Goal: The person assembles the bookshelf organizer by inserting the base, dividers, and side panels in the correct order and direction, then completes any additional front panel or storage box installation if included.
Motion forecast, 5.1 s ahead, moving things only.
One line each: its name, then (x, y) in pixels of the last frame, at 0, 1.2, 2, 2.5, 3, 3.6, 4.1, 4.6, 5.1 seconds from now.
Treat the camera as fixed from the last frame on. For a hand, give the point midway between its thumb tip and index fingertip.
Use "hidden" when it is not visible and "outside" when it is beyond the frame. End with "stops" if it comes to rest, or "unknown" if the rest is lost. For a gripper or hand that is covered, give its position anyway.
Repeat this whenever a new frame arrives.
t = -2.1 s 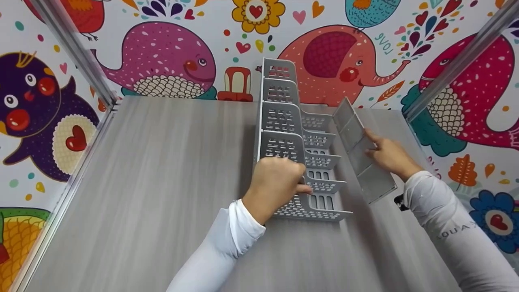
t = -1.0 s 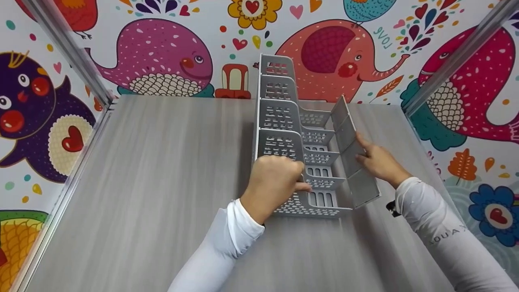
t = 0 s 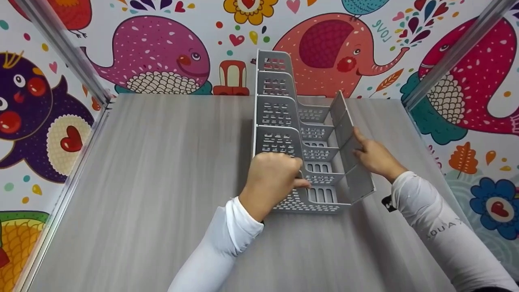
right hand: (353, 141) (353, 140) (353, 143) (353, 142) (350, 142) (344, 121) (344, 123) (343, 126) (337, 125)

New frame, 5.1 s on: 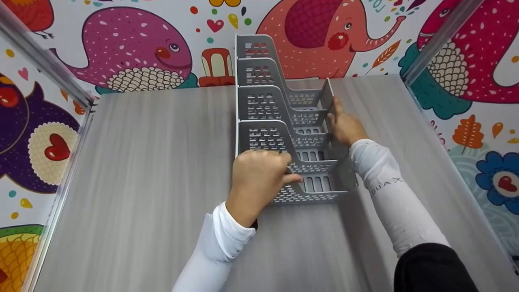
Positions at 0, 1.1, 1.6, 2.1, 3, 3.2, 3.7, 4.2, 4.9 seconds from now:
gray slotted file organizer: (283, 130) (284, 129) (284, 131) (284, 130) (288, 134) (290, 134) (292, 105) (301, 93) (280, 76)
gray flat front panel: (340, 135) (338, 136) (333, 142) (335, 141) (340, 166) (336, 176) (308, 166) (299, 156) (284, 135)
left hand: (291, 181) (291, 182) (292, 183) (293, 180) (260, 172) (254, 162) (267, 162) (258, 162) (248, 166)
right hand: (332, 109) (330, 111) (327, 117) (326, 118) (337, 169) (338, 174) (318, 165) (313, 156) (299, 134)

